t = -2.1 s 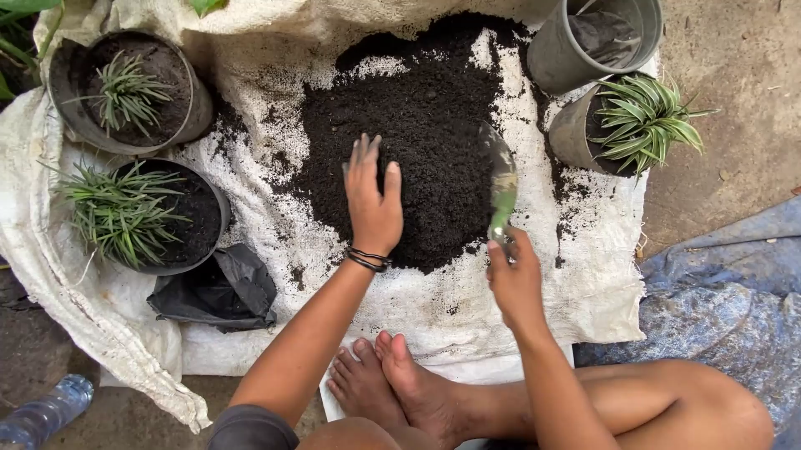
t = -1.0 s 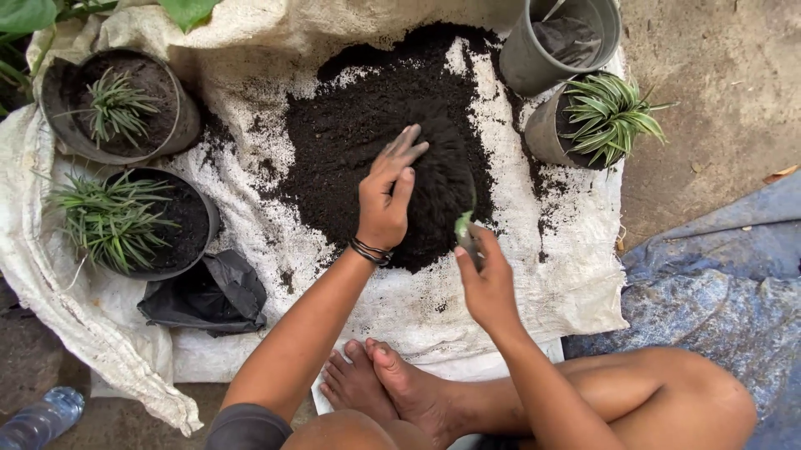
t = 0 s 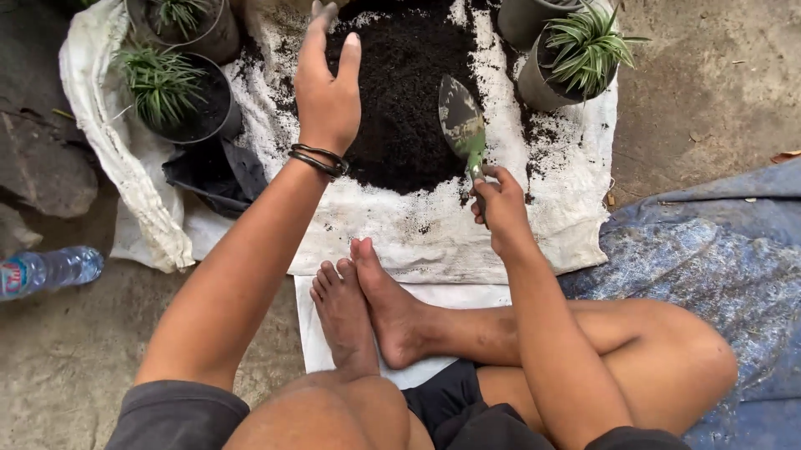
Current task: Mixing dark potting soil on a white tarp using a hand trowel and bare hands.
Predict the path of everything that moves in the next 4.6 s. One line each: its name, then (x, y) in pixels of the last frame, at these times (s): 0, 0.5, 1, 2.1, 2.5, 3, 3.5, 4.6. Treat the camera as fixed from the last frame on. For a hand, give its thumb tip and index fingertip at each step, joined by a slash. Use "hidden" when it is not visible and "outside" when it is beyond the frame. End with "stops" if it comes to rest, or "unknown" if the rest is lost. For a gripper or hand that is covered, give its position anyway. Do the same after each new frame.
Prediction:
green hand trowel: (471, 140) (461, 168) (500, 200) (500, 200) (458, 182) (475, 157) (468, 140) (431, 186)
pile of dark potting soil: (400, 94) (400, 94) (400, 94) (400, 94) (400, 94) (397, 94) (396, 99) (385, 111)
left hand: (351, 44)/(334, 8) (355, 86)/(339, 49) (359, 114)/(346, 76) (329, 81)/(317, 40) (382, 83)/(385, 27) (382, 88)/(372, 68) (366, 100)/(356, 77) (385, 136)/(359, 109)
right hand: (478, 183)/(477, 169) (472, 200)/(494, 180) (449, 274)/(445, 260) (423, 282)/(392, 246) (461, 237)/(479, 232) (495, 214)/(496, 209) (461, 193)/(457, 189) (416, 223)/(417, 220)

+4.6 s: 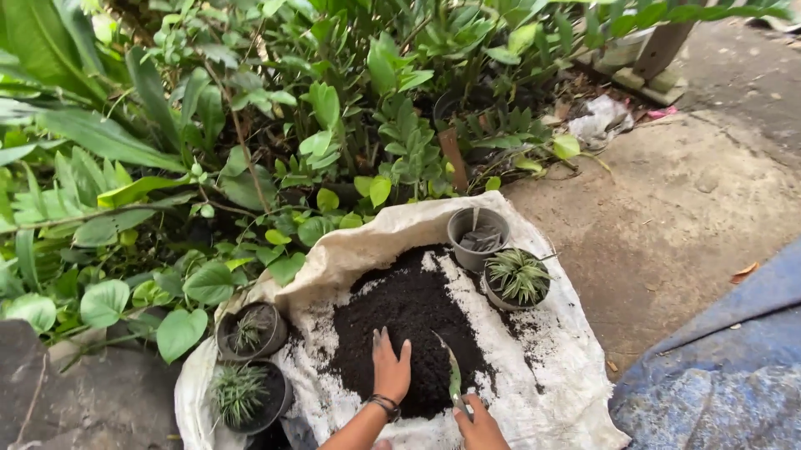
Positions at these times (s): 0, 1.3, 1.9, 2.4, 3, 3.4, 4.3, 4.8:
green hand trowel: (454, 375) (451, 368) (471, 359) (454, 355) (457, 364) (474, 361) (464, 355) (478, 348)
left hand: (406, 348)/(384, 334) (426, 340)/(406, 327) (403, 340)/(380, 328) (396, 332)/(392, 317) (417, 338)/(405, 322) (411, 343)/(392, 330) (423, 338)/(401, 325) (391, 331)/(377, 321)
right hand: (457, 412)/(459, 408) (448, 400)/(450, 394) (467, 395)/(474, 386) (461, 392)/(466, 374) (459, 399)/(464, 383) (470, 401)/(476, 389) (464, 394)/(466, 383) (478, 389)/(484, 371)

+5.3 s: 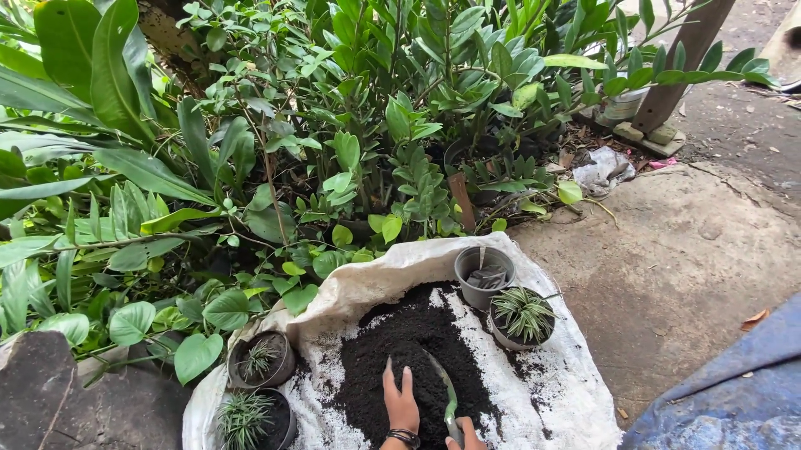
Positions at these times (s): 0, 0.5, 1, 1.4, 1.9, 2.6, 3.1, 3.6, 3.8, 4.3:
green hand trowel: (449, 394) (472, 360) (477, 389) (470, 391) (494, 390) (480, 393) (463, 398) (493, 396) (474, 412) (469, 390)
left hand: (405, 371)/(392, 361) (391, 338)/(370, 328) (395, 378)/(400, 370) (415, 371)/(402, 360) (395, 370)/(387, 361) (401, 373)/(402, 365) (410, 381)/(402, 367) (397, 376)/(387, 361) (422, 387)/(407, 369) (414, 369)/(415, 357)
right hand: (449, 438)/(455, 422) (474, 392)/(478, 383) (490, 430)/(490, 408) (467, 428)/(470, 425) (496, 437)/(503, 421) (483, 441)/(491, 417) (462, 446)/(464, 433) (488, 442)/(500, 426) outside/(472, 439) (470, 441)/(479, 420)

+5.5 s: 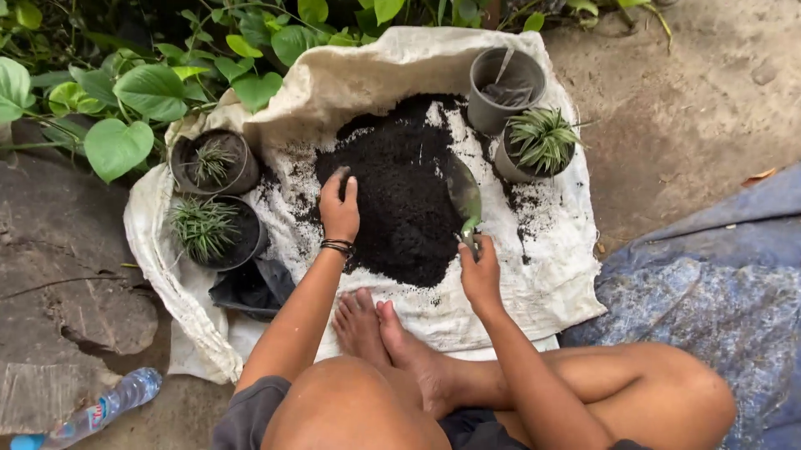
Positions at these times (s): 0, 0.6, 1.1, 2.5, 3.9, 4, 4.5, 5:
green hand trowel: (468, 210) (453, 208) (441, 221) (447, 209) (454, 219) (439, 222) (457, 203) (427, 215)
pile of dark potting soil: (396, 194) (394, 184) (394, 177) (396, 190) (386, 173) stops
left hand: (351, 178)/(349, 169) (382, 175)/(388, 166) (399, 190)/(385, 178) (393, 178)/(372, 163) (369, 194)/(357, 178) (394, 200)/(376, 185) (335, 170)/(344, 166) (371, 185)/(363, 172)
right hand: (466, 245)/(466, 241) (455, 248)/(460, 238) (432, 254)/(428, 251) (442, 243)/(443, 239) (445, 259)/(446, 252) (427, 261)/(427, 255) (455, 244)/(463, 231) (421, 243)/(421, 239)

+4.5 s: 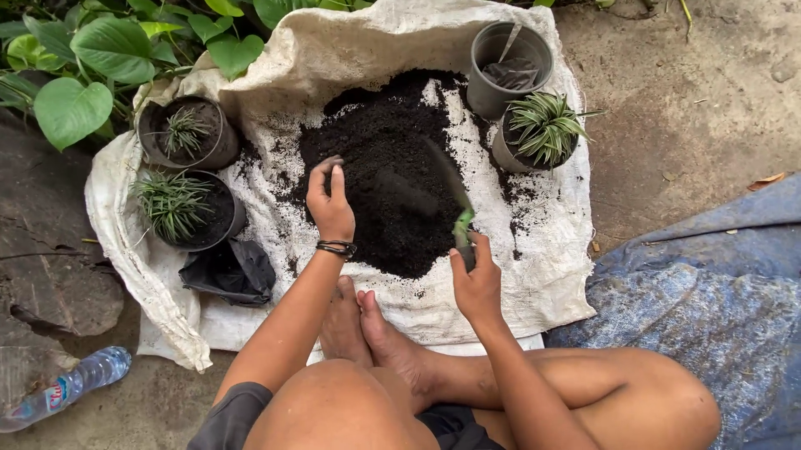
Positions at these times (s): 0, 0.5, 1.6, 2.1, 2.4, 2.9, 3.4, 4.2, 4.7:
green hand trowel: (461, 210) (428, 219) (441, 201) (434, 128) (422, 146) (445, 183) (446, 175) (460, 190) (439, 218)
left hand: (334, 167)/(343, 164) (371, 185)/(363, 169) (348, 159)/(370, 165) (363, 121)/(343, 121) (357, 133)/(361, 130) (374, 160)/(364, 150) (335, 163)/(349, 156) (335, 176)/(335, 163) (380, 169)/(386, 153)
right hand: (455, 253)/(464, 239) (420, 249)/(420, 244) (437, 245)/(442, 234) (440, 160)/(446, 153) (436, 181)/(437, 169) (440, 219)/(442, 215) (458, 221)/(459, 212) (464, 236)/(465, 227) (437, 239)/(438, 235)

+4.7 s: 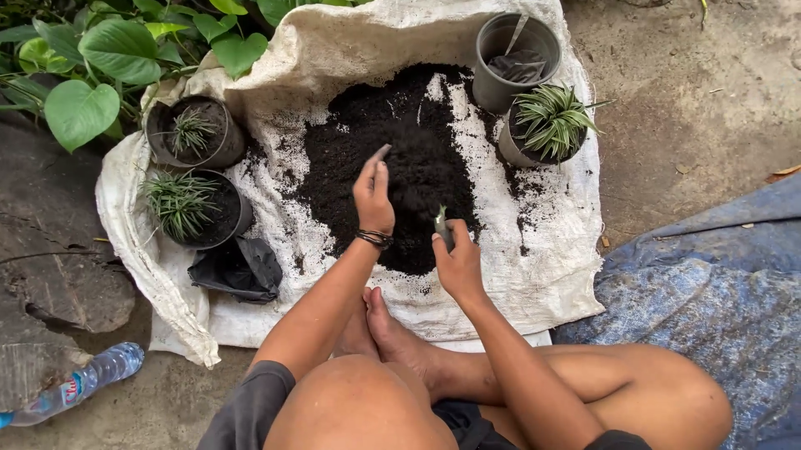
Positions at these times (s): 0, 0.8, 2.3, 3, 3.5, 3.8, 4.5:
green hand trowel: (441, 215) (443, 196) (436, 214) (452, 204) (462, 177) (465, 192) (458, 178)
left hand: (380, 165)/(387, 149) (402, 161)/(380, 151) (391, 181)/(366, 159) (404, 182)/(381, 149) (419, 155)/(399, 159) (393, 171)/(379, 146) (363, 154)/(382, 168)
right hand: (439, 236)/(440, 232) (433, 237)/(439, 231) (427, 256)/(427, 252) (441, 243)/(443, 239) (461, 229)/(466, 219) (459, 237)/(461, 232) (455, 234)/(461, 223)

